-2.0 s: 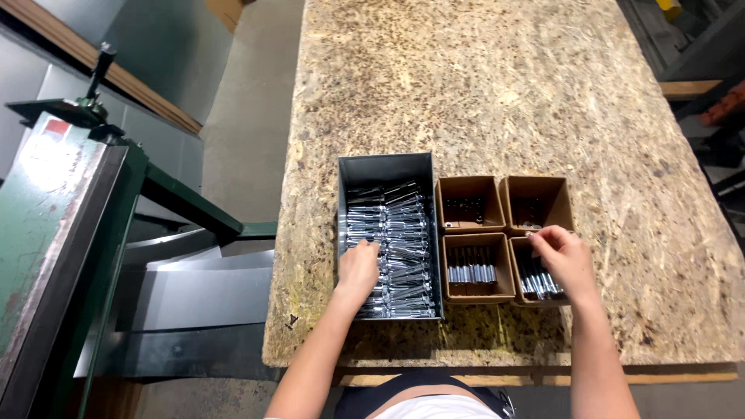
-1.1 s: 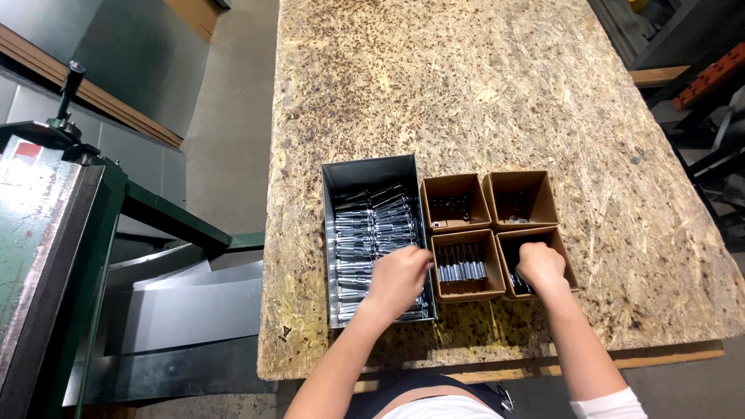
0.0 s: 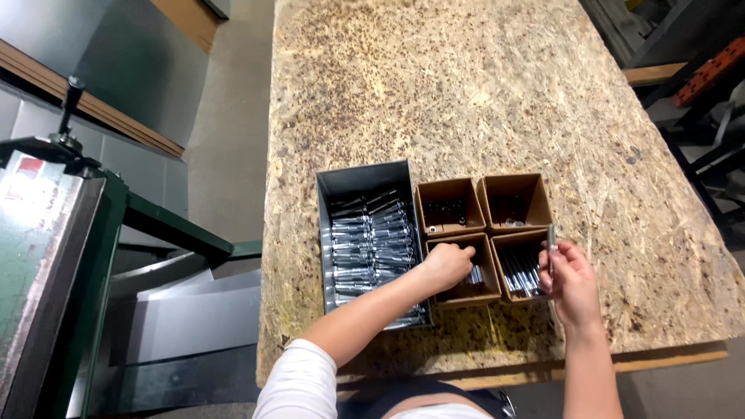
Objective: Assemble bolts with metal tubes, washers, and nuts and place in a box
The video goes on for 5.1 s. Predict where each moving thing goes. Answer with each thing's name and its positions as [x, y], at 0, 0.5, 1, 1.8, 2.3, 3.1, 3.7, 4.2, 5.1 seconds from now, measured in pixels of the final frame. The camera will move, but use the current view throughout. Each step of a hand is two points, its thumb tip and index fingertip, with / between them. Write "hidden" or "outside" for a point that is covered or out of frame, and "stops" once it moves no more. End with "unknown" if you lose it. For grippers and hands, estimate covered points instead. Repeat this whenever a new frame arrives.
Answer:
silver bolt: [551, 248] [551, 254] [552, 256] [521, 258] [459, 268] [432, 254] [399, 256] [402, 268] [411, 263]
metal tube: hidden hidden hidden [464, 256] [423, 249] [432, 258] [399, 258] [401, 269] [410, 265]
left hand: [458, 267]/[461, 266] [461, 262]/[466, 263] [458, 271]/[463, 260] [473, 265]/[457, 253] [424, 250]/[426, 244] [433, 256]/[448, 262] [404, 273]/[406, 260] [400, 284]/[400, 267] [406, 281]/[407, 262]
right hand: [555, 254]/[550, 246] [556, 260]/[551, 250] [557, 261]/[552, 252] [530, 261]/[521, 253] [474, 281]/[459, 263] [432, 290]/[442, 240] [496, 220]/[498, 214] [480, 215]/[483, 212] [427, 251]/[418, 238]

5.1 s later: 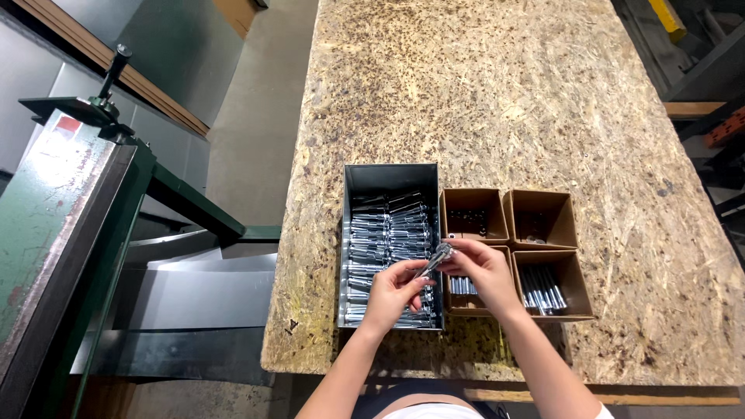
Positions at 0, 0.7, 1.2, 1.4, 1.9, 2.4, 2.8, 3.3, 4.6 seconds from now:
silver bolt: [432, 264] [418, 264] [411, 266] [410, 266] [409, 262] [431, 261] [435, 270] [441, 265] [437, 278]
metal tube: [431, 265] [417, 267] [410, 267] [408, 267] [408, 263] [428, 262] [433, 271] [439, 266] [436, 278]
metal washer: [445, 250] [428, 251] [422, 252] [421, 252] [421, 250] [450, 254] [452, 266] [459, 261] [453, 272]
small hex nut: hidden hidden hidden hidden [459, 200] [459, 251] [458, 265] [464, 259] [457, 271]
left hand: [426, 281]/[428, 263] [415, 279]/[416, 264] [407, 281]/[408, 265] [406, 281]/[406, 266] [403, 278]/[403, 262] [416, 274]/[421, 258] [418, 281]/[426, 264] [424, 277]/[433, 260] [422, 288]/[429, 274]
right hand: [451, 254]/[442, 240] [448, 253]/[438, 222] [444, 234]/[442, 220] [455, 228]/[454, 223] [463, 198]/[459, 193] [457, 259]/[459, 240] [459, 269]/[456, 256] [468, 245]/[457, 253] [454, 262]/[465, 282]

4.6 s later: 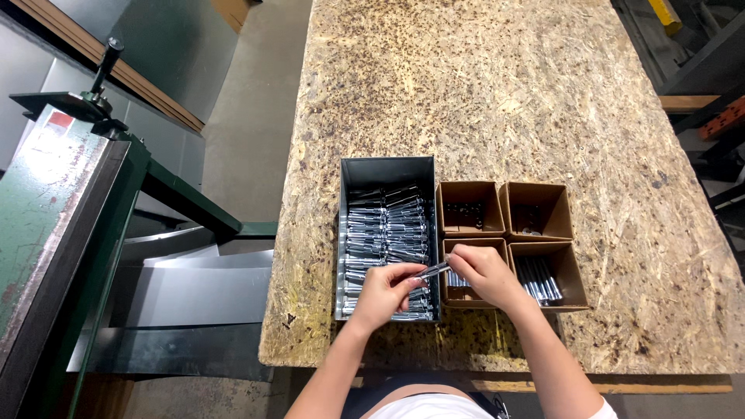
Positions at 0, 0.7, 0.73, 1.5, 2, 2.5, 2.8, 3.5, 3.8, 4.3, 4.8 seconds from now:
silver bolt: [432, 271] [414, 283] [412, 283] [364, 248] hidden hidden hidden hidden hidden hidden hidden
metal tube: [431, 271] [412, 283] [410, 283] [363, 248] hidden hidden hidden hidden hidden hidden hidden
left hand: [417, 281]/[424, 268] [411, 290]/[414, 279] [410, 290]/[413, 277] [371, 258]/[375, 259] [367, 277]/[372, 280] [367, 279]/[373, 277] [359, 273]/[374, 263] [373, 276]/[373, 283] [371, 280]/[374, 283] [396, 287]/[393, 283] [429, 294]/[424, 292]
right hand: [448, 255]/[460, 274] [423, 267]/[433, 285] [421, 268]/[430, 286] [501, 261]/[497, 279] [511, 261]/[507, 278] [518, 263]/[513, 280] [531, 261]/[524, 278] [531, 260]/[525, 278] [544, 261]/[537, 277] [527, 278]/[528, 276] [540, 279]/[535, 279]

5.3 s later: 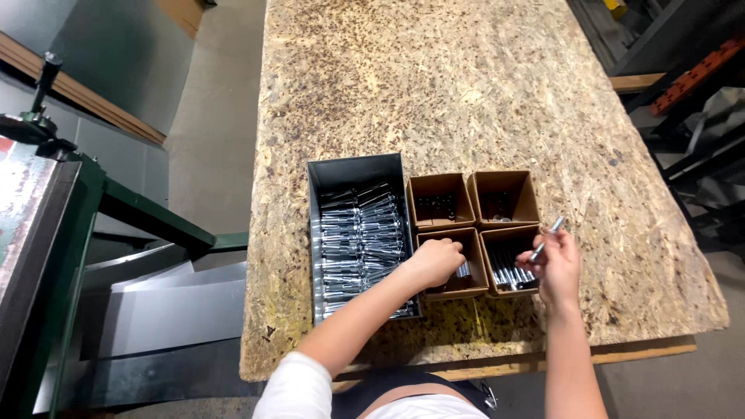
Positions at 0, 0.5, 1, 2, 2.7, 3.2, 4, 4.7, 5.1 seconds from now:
silver bolt: [547, 239] [552, 239] [499, 246] [443, 241] [422, 257] [411, 266] stops
metal tube: hidden hidden [450, 238] [446, 245] [420, 258] [409, 267] stops
left hand: [451, 265]/[453, 266] [451, 267]/[452, 261] [451, 243]/[452, 234] [451, 241]/[456, 251] [413, 271]/[414, 260] [401, 283]/[406, 269] stops
right hand: [553, 235]/[549, 230] [546, 257]/[547, 232] [503, 257]/[499, 242] [451, 274]/[459, 235] [485, 221]/[486, 209] [467, 209]/[473, 207] [480, 209]/[485, 208] [477, 200]/[481, 203] [482, 201]/[486, 201]

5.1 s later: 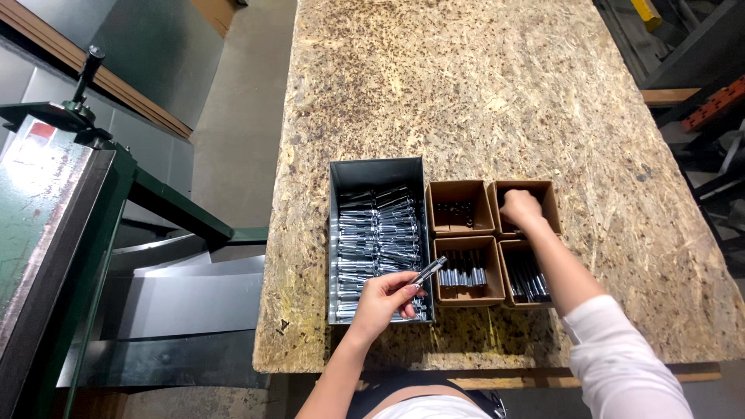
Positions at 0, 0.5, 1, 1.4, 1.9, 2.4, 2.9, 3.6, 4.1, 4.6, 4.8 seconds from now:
silver bolt: [427, 272] [432, 255] [426, 251] [399, 244] [397, 246] [398, 250] [398, 249] [427, 245] [429, 250] [426, 240] [431, 249]
metal tube: [425, 274] [430, 257] [425, 252] [398, 245] [396, 247] [396, 252] [397, 251] [425, 247] [426, 251] [424, 242] [428, 251]
metal washer: hidden [476, 224] [442, 237] [413, 230] [409, 232] [411, 237] [412, 236] [444, 238] [446, 243] [443, 232] [450, 242]
left hand: [416, 288]/[420, 275] [421, 270]/[424, 259] [416, 266]/[420, 247] [393, 258]/[395, 240] [386, 260]/[388, 245] [388, 263]/[390, 248] [388, 262]/[391, 247] [408, 258]/[414, 244] [411, 263]/[418, 247] [408, 255]/[413, 239] [414, 260]/[422, 245]
right hand: [503, 210]/[506, 209] [485, 227]/[477, 218] [448, 246]/[442, 229] [451, 206]/[447, 199] [431, 215]/[433, 212] [435, 215]/[437, 209] [430, 220]/[439, 214] [450, 241]/[445, 227] [450, 244]/[449, 233] [457, 232]/[448, 217] [453, 226]/[461, 252]

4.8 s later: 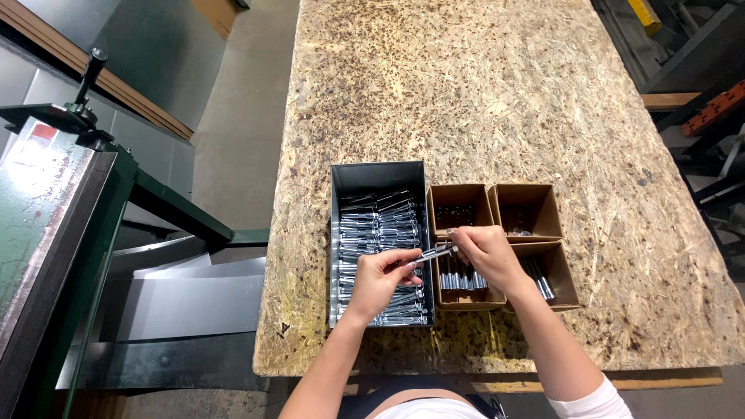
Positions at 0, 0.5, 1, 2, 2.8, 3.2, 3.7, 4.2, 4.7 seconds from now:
silver bolt: [430, 255] [417, 253] [418, 258] [381, 261] [357, 284] hidden hidden hidden hidden
metal tube: [427, 256] [414, 254] [416, 258] [379, 262] [354, 285] hidden hidden hidden hidden
silver bolt: hidden hidden hidden hidden hidden hidden hidden [531, 259] [559, 256]
left hand: [413, 265]/[421, 250] [398, 265]/[406, 250] [401, 267]/[409, 252] [381, 268]/[385, 257] [363, 297]/[364, 304] [360, 296]/[362, 300] [387, 287]/[378, 286] [465, 275]/[466, 273] [473, 278]/[476, 274]
right hand: [452, 231]/[459, 258] [444, 244]/[438, 244] [439, 242]/[448, 267] [385, 251]/[399, 262] [477, 246]/[472, 252] [524, 250]/[521, 257] [526, 275]/[529, 276] [525, 265]/[533, 266] [565, 258]/[560, 246]

